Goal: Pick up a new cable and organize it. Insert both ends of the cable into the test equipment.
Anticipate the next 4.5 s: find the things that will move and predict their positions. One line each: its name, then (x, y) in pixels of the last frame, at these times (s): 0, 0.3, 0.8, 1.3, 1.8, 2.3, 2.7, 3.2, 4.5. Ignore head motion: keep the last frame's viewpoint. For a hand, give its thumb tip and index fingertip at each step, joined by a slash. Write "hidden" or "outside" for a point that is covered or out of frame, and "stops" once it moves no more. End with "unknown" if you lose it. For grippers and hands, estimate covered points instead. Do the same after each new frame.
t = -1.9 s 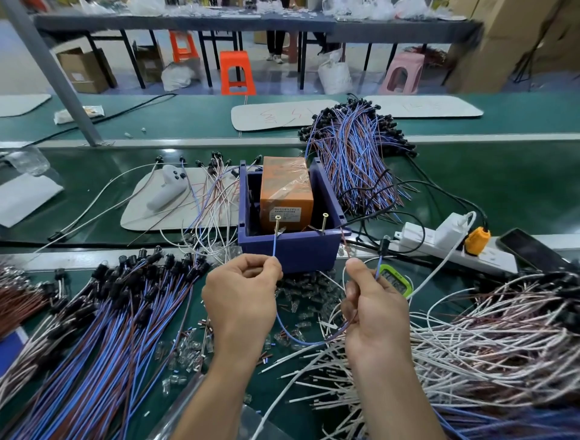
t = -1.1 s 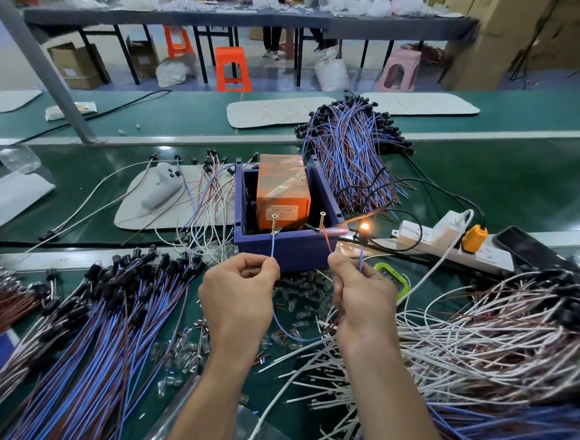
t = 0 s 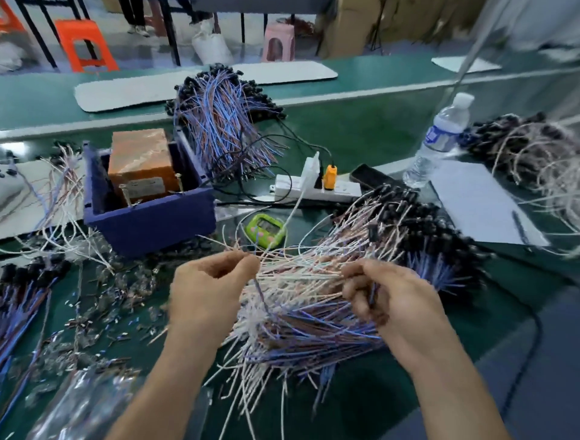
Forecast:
blue and brown cable with bulb socket: (304, 330) (381, 340) hidden hidden hidden hidden hidden hidden hidden
left hand: (259, 255)/(257, 250) (324, 299)/(317, 316) (323, 308)/(305, 260) (260, 280)/(270, 267) (73, 324)/(71, 307) outside outside outside outside
right hand: (363, 265)/(343, 276) (434, 270)/(422, 291) (424, 267)/(442, 305) (275, 282)/(291, 312) (80, 308)/(102, 329) (11, 306)/(49, 314) outside outside outside

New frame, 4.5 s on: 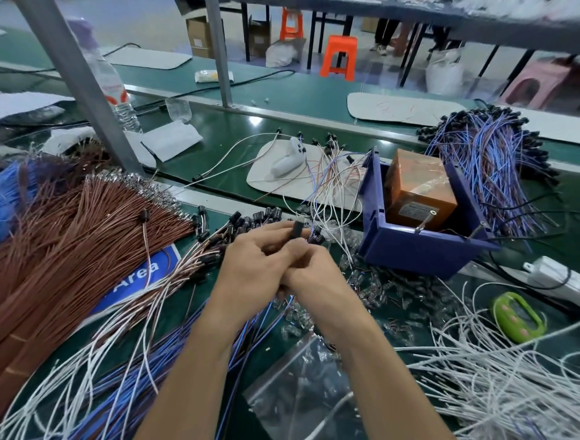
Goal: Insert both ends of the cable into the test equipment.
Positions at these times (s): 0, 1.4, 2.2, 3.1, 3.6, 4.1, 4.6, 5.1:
blue and brown cable with bulb socket: (263, 318) (455, 404) (432, 370) (436, 350) (429, 341) (430, 346) (481, 417) outside
left hand: (301, 242)/(308, 229) (368, 300)/(376, 306) (385, 258)/(404, 267) (399, 257)/(415, 263) (399, 259)/(415, 263) (397, 257)/(412, 262) (515, 319)/(509, 320) outside
right hand: (275, 277)/(261, 271) (434, 327)/(427, 349) (490, 299)/(466, 308) (497, 293)/(482, 300) (473, 270)/(460, 276) (486, 279)/(472, 287) (498, 328)/(502, 356) outside

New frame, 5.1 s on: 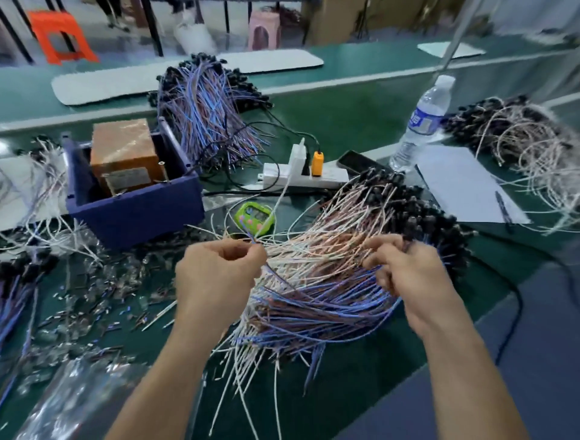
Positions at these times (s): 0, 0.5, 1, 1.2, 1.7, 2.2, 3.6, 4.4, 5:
blue and brown cable with bulb socket: (326, 306) (372, 323) hidden hidden hidden hidden hidden hidden hidden
blue and brown cable with bulb socket: hidden hidden hidden hidden hidden hidden (13, 322) (150, 335) (168, 356)
left hand: (260, 246)/(265, 254) (316, 286)/(294, 306) (262, 250)/(255, 279) (214, 256)/(221, 269) outside/(17, 321) outside (20, 343)/(18, 319) (72, 302)/(63, 293) (118, 286)/(118, 277)
right hand: (380, 257)/(366, 252) (410, 237)/(427, 267) (339, 247)/(351, 276) (248, 253)/(264, 278) (78, 296)/(86, 307) outside (82, 245)/(81, 247) (96, 299)/(98, 313) (139, 270)/(120, 290)

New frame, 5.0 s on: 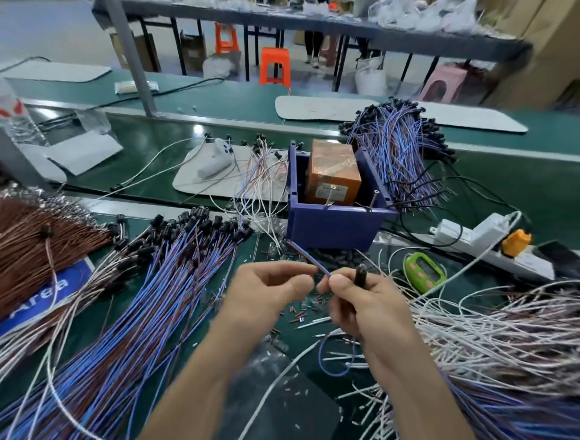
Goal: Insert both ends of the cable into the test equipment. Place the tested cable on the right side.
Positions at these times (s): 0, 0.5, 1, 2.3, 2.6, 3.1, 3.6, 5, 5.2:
blue and brown cable with bulb socket: (335, 374) (348, 346) (360, 333) (358, 320) (356, 321) (377, 370) (440, 364) outside outside
left hand: (310, 283)/(319, 277) (311, 252)/(320, 259) (319, 229)/(328, 228) (322, 230)/(330, 225) (319, 230)/(328, 225) (370, 260)/(378, 257) (368, 264)/(373, 272) outside outside
right hand: (328, 277)/(320, 290) (364, 270)/(353, 273) (384, 262)/(374, 267) (383, 248)/(372, 253) (383, 250)/(376, 255) (366, 275)/(369, 287) (511, 353)/(512, 329) outside outside

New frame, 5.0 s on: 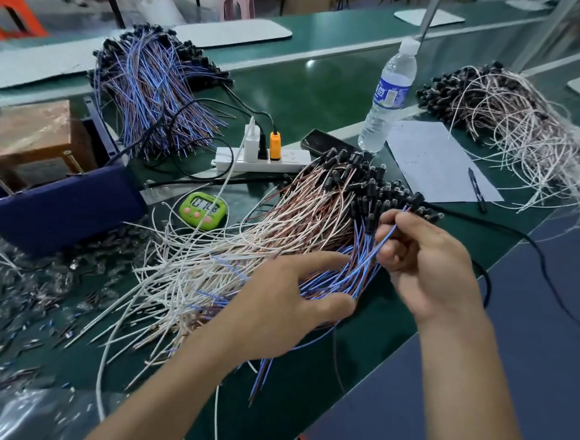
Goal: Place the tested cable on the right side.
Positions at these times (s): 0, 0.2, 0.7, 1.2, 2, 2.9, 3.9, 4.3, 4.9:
blue and brown cable with bulb socket: (333, 286) (333, 279) (331, 315) hidden hidden hidden hidden hidden hidden
blue and brown cable with bulb socket: hidden hidden hidden hidden hidden hidden outside (88, 329) (93, 347)
left hand: (351, 300)/(349, 258) (333, 286)/(350, 277) (282, 307)/(283, 309) (285, 304)/(287, 278) outside outside outside (56, 302)/(45, 289) outside
right hand: (392, 217)/(384, 221) (389, 212)/(380, 216) (370, 234)/(369, 247) (361, 241)/(358, 231) outside outside (150, 178)/(140, 187) (50, 277)/(28, 307) (72, 275)/(60, 305)

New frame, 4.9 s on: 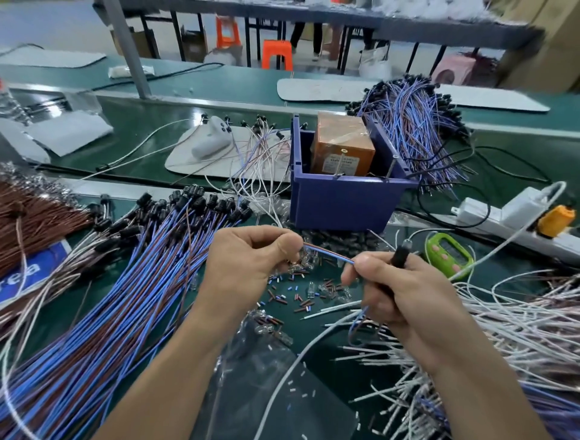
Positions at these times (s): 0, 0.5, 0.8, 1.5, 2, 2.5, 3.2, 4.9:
blue and brown cable with bulb socket: (355, 340) (340, 342) (345, 368) (351, 296) (357, 290) (355, 292) (354, 293) (428, 213)
left hand: (303, 238)/(302, 241) (325, 251)/(328, 239) (326, 260)/(332, 261) (298, 194)/(312, 190) (329, 192)/(343, 211) (330, 199)/(344, 217) (332, 198)/(345, 218) unknown
right hand: (353, 261)/(345, 283) (352, 254)/(344, 275) (329, 266)/(326, 272) (405, 217)/(414, 228) (408, 213)/(420, 229) (393, 209)/(406, 222) (387, 211)/(400, 219) outside

